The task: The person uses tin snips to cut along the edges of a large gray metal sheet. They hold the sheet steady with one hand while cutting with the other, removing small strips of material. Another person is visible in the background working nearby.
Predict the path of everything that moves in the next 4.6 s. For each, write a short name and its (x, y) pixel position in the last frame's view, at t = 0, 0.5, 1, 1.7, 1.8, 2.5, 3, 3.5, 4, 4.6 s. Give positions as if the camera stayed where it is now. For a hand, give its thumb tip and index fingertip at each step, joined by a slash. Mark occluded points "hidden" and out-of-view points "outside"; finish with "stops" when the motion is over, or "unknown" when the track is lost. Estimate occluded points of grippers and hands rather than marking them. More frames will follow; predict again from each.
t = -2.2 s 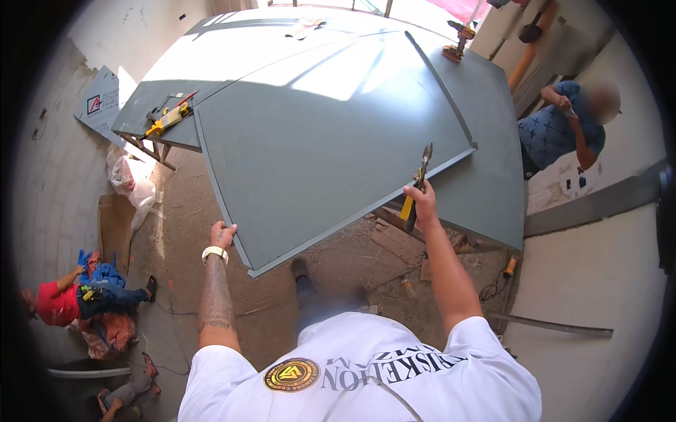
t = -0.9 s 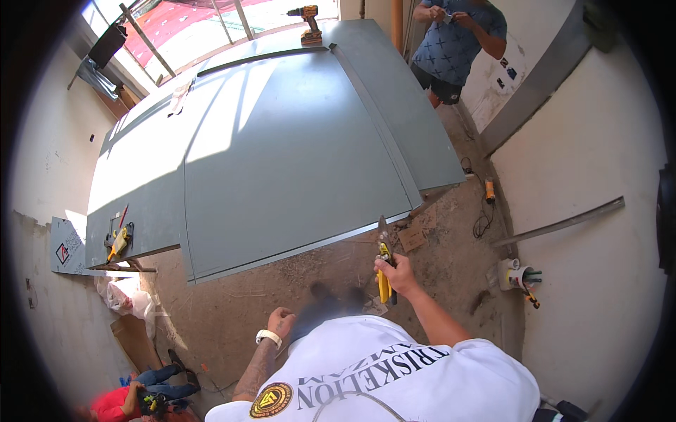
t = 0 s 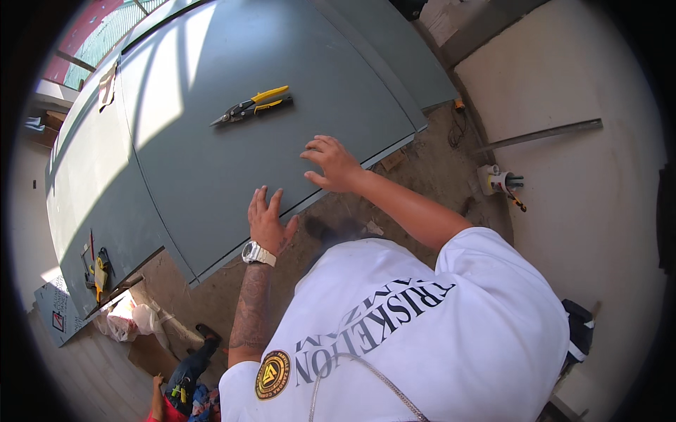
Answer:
gray metal sheet with folded edges: (251, 111) (257, 101) (260, 102) (278, 105) (277, 106) (249, 136) (232, 165) (238, 160) (228, 164) (220, 146)
left hand: (291, 218)/(279, 190) (292, 221)/(289, 163) (287, 222)/(286, 169) (283, 228)/(279, 178) (283, 227)/(280, 177) (242, 252)/(237, 195) (241, 251)/(238, 201) (242, 250)/(239, 199) (216, 267)/(214, 219) (222, 263)/(220, 217)
right hand: (307, 175)/(301, 153) (338, 189)/(325, 165) (334, 189)/(326, 168) (331, 191)/(330, 174) (331, 191)/(331, 175) (266, 209)/(268, 195) (267, 200)/(268, 193) (270, 197)/(269, 190) (227, 233)/(224, 221) (230, 225)/(229, 217)

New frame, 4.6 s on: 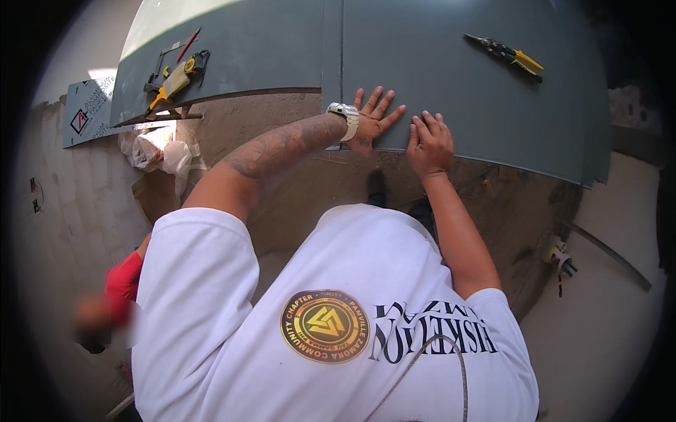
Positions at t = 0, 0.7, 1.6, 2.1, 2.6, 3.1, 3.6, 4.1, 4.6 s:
yellow-handled tin snips: (507, 55) (507, 55) (502, 60) (468, 172) (368, 229) (427, 197) (466, 178) (465, 175) (412, 265)
gray metal sheet with folded edges: (470, 58) (459, 41) (489, 29) (462, 44) (443, 79) (452, 44) (472, 30) (461, 26) (457, 22)
left hand: (364, 153)/(402, 110) (309, 113)/(300, 89) (319, 140)/(316, 135) (338, 139)/(339, 135) (358, 158)/(363, 152) (372, 162)/(372, 165) (370, 161)/(369, 159) (371, 159)/(370, 159) (301, 136)/(306, 131)
right hand: (414, 126)/(416, 118) (450, 125)/(456, 108) (503, 78)/(505, 70) (451, 197)/(451, 181) (365, 236)/(361, 245) (411, 190)/(411, 193) (452, 156)/(453, 159) (454, 161)/(453, 161) (402, 254)/(403, 257)

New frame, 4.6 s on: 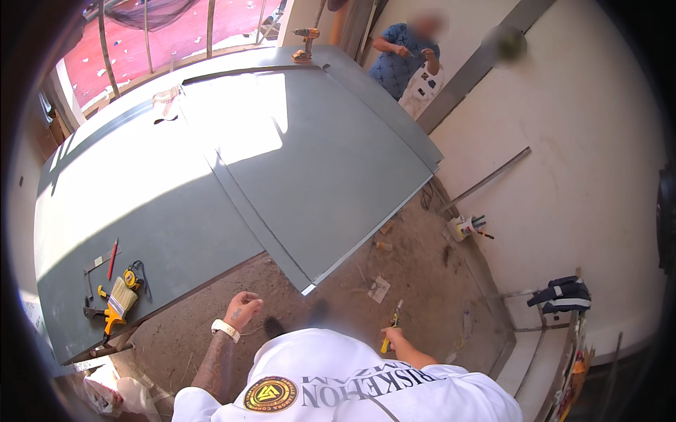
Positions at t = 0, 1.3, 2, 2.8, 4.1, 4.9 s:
yellow-handled tin snips: (393, 326) (367, 328) (328, 322) (322, 318) (318, 314) (315, 314)
gray metal sheet with folded edges: (308, 158) (308, 158) (328, 214) (320, 216) (310, 239) (310, 239)
left hand: (261, 300)/(258, 297) (268, 283)/(271, 281) (307, 292)/(305, 289) (307, 292)/(306, 290) (311, 335)/(319, 335) (307, 334)/(314, 334)
right hand: (379, 329)/(381, 331) (366, 348)/(367, 342) (333, 352)/(333, 341) (322, 347)/(323, 340) (311, 338)/(310, 341) (309, 338)/(306, 338)

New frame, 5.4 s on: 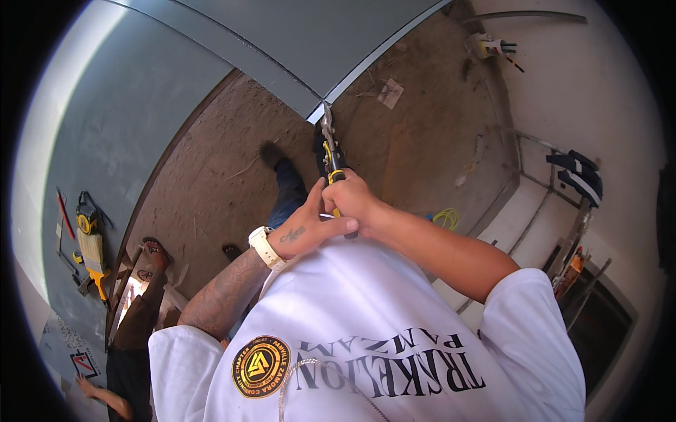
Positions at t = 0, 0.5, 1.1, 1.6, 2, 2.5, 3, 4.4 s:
yellow-handled tin snips: (334, 167) (337, 165) (334, 165) (334, 165) (336, 163) (371, 172) (407, 115) (392, 108)
gray metal sheet with folded edges: (312, 21) (312, 21) (312, 21) (312, 21) (312, 21) (312, 21) outside outside
left hand: (350, 225)/(332, 184) (356, 227)/(351, 193) (351, 222)/(348, 190) (354, 221)/(349, 185) (357, 218)/(351, 185) (343, 197)/(330, 173) (332, 111)/(336, 111) (328, 108)/(329, 112)
right hand: (329, 202)/(325, 188) (333, 197)/(333, 182) (330, 194)/(331, 175) (331, 192)/(333, 175) (333, 188)/(337, 169) (374, 202)/(369, 182) (435, 146)/(414, 132) (419, 122)/(407, 120)

